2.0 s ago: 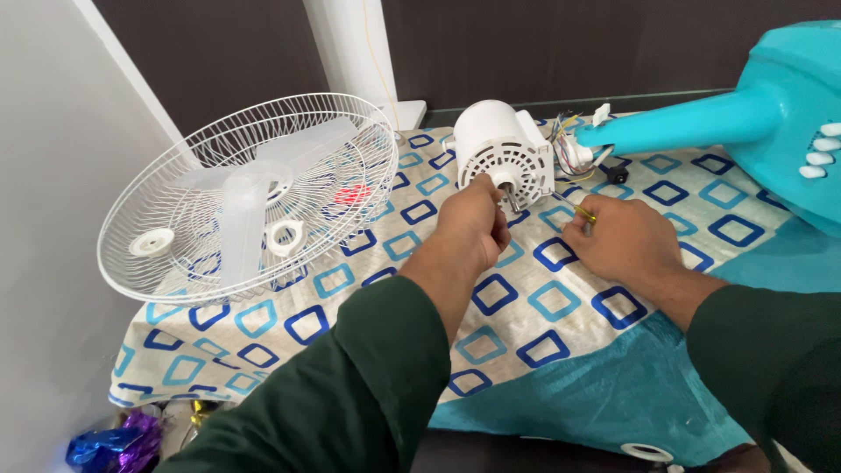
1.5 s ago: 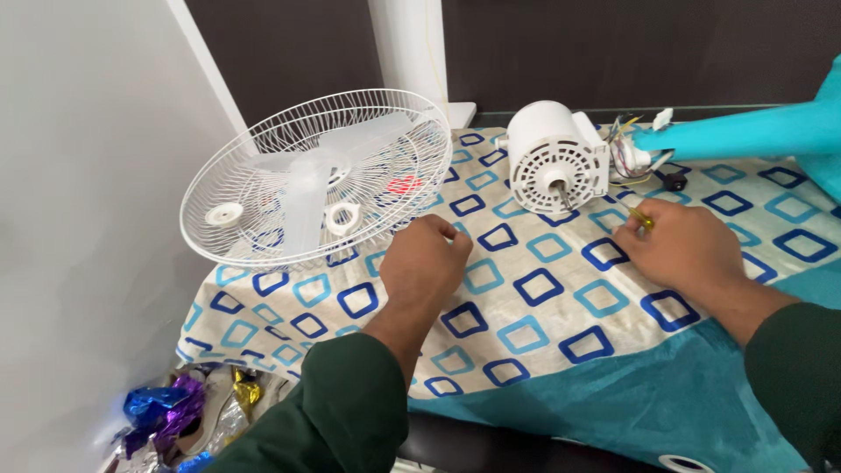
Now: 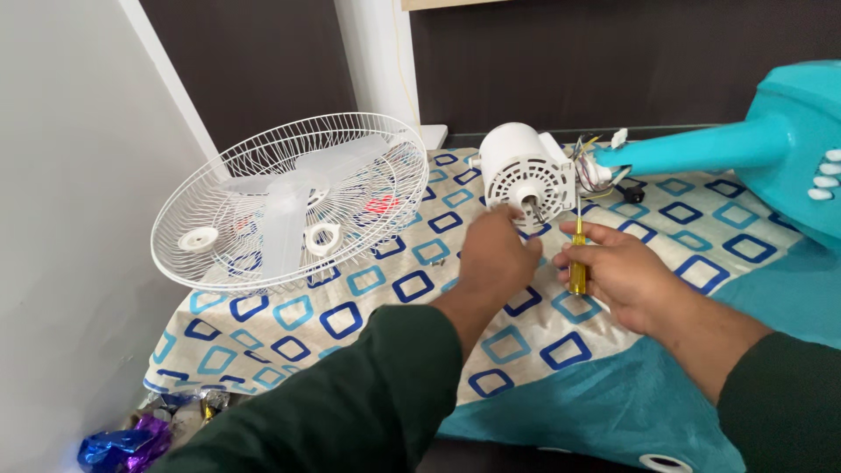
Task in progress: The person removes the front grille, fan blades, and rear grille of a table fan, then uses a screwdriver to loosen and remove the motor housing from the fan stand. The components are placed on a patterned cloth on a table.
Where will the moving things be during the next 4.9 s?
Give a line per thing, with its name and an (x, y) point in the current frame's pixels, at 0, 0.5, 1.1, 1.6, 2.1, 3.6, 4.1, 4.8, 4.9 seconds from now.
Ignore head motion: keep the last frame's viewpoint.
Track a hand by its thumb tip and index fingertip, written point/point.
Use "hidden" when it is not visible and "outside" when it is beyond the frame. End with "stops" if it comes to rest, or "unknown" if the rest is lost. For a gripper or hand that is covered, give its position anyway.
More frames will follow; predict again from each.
yellow-handled screwdriver: (578, 256) (580, 258) (562, 250) (525, 225) (550, 249) (562, 218) stops
white fan motor housing: (524, 176) (529, 170) (523, 153) (535, 164) (529, 169) (531, 154) (533, 153) (528, 169) (528, 167)
left hand: (543, 242)/(523, 213) (543, 225)/(549, 147) (535, 167)/(534, 113) (522, 185)/(538, 129) (521, 185)/(515, 131) (489, 173)/(530, 182) (490, 171)/(531, 179) (487, 167)/(541, 171) (484, 167)/(543, 174)
right hand: (568, 249)/(559, 233) (571, 252)/(560, 238) (554, 233)/(546, 245) (527, 209)/(506, 217) (548, 221)/(536, 234) (555, 195)/(539, 208) (550, 197)/(540, 214) (558, 205)/(547, 221) (560, 202)/(551, 218)

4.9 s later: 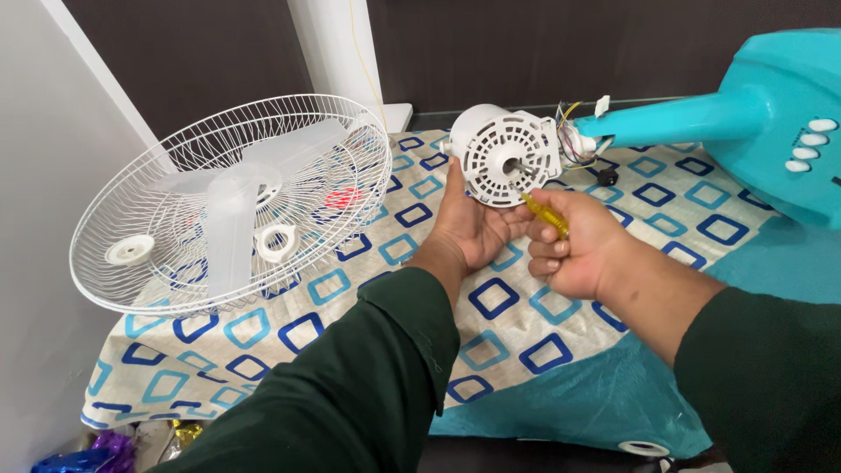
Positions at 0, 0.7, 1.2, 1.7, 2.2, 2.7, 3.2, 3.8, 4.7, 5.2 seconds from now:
yellow-handled screwdriver: (541, 212) (531, 201) (528, 221) (549, 219) (548, 224) (542, 228) (543, 216) (542, 218) (549, 192) (538, 189)
right hand: (538, 193)/(529, 210) (528, 216)/(542, 228) (529, 198)/(514, 213) (525, 200)/(524, 206) (519, 210)/(535, 210) (544, 212)/(516, 232) (548, 198)/(536, 217) (548, 207)/(531, 225) (545, 181)/(543, 200) (547, 201)/(556, 213)

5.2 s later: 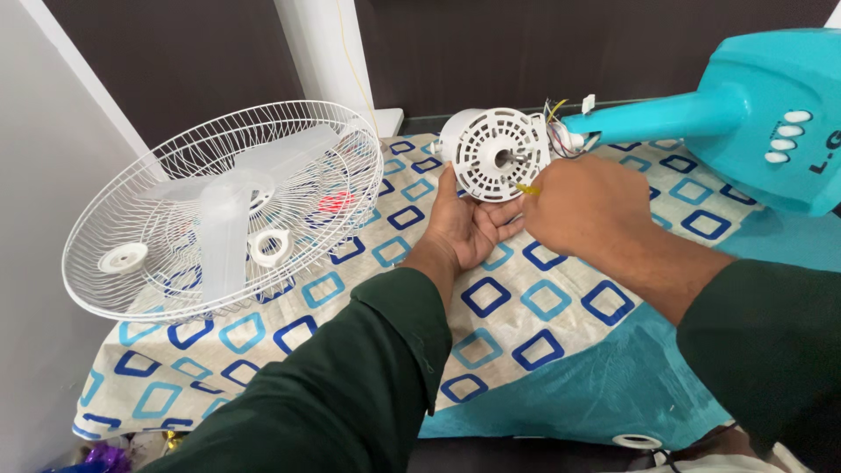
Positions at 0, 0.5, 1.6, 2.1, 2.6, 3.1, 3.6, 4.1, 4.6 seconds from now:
yellow-handled screwdriver: (528, 191) (535, 191) (527, 211) (528, 199) (521, 202) (523, 221) (522, 218) (533, 203) (533, 187)
right hand: (537, 202)/(547, 214) (538, 201)/(545, 197) (528, 195)/(508, 214) (527, 206)/(527, 206) (516, 190)/(523, 221) (523, 216)/(506, 227) (523, 209)/(505, 221) (524, 184)/(524, 197) (524, 170)/(519, 187)

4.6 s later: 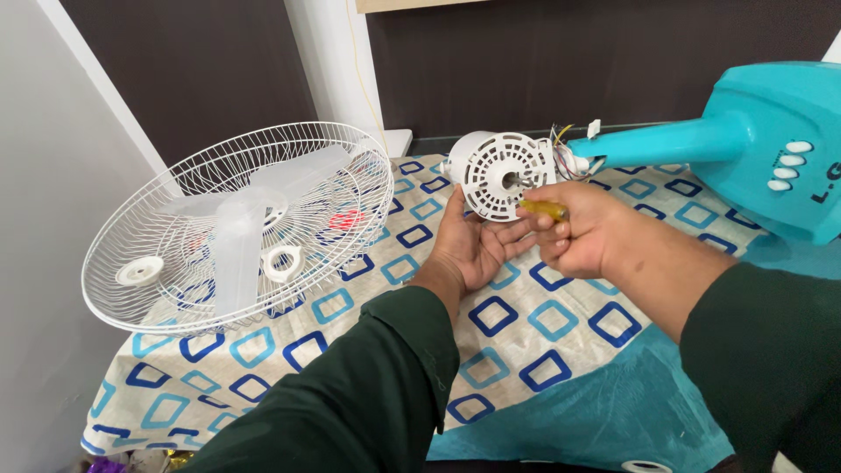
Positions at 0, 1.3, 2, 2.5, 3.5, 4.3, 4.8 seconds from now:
yellow-handled screwdriver: (537, 208) (535, 231) (538, 216) (531, 216) (536, 221) (534, 225) (519, 221)
right hand: (529, 192)/(525, 208) (530, 213)/(520, 219) (543, 204)/(525, 222) (530, 213)/(538, 220) (528, 202)/(523, 214) (531, 205)/(519, 219) (511, 198)/(503, 208)

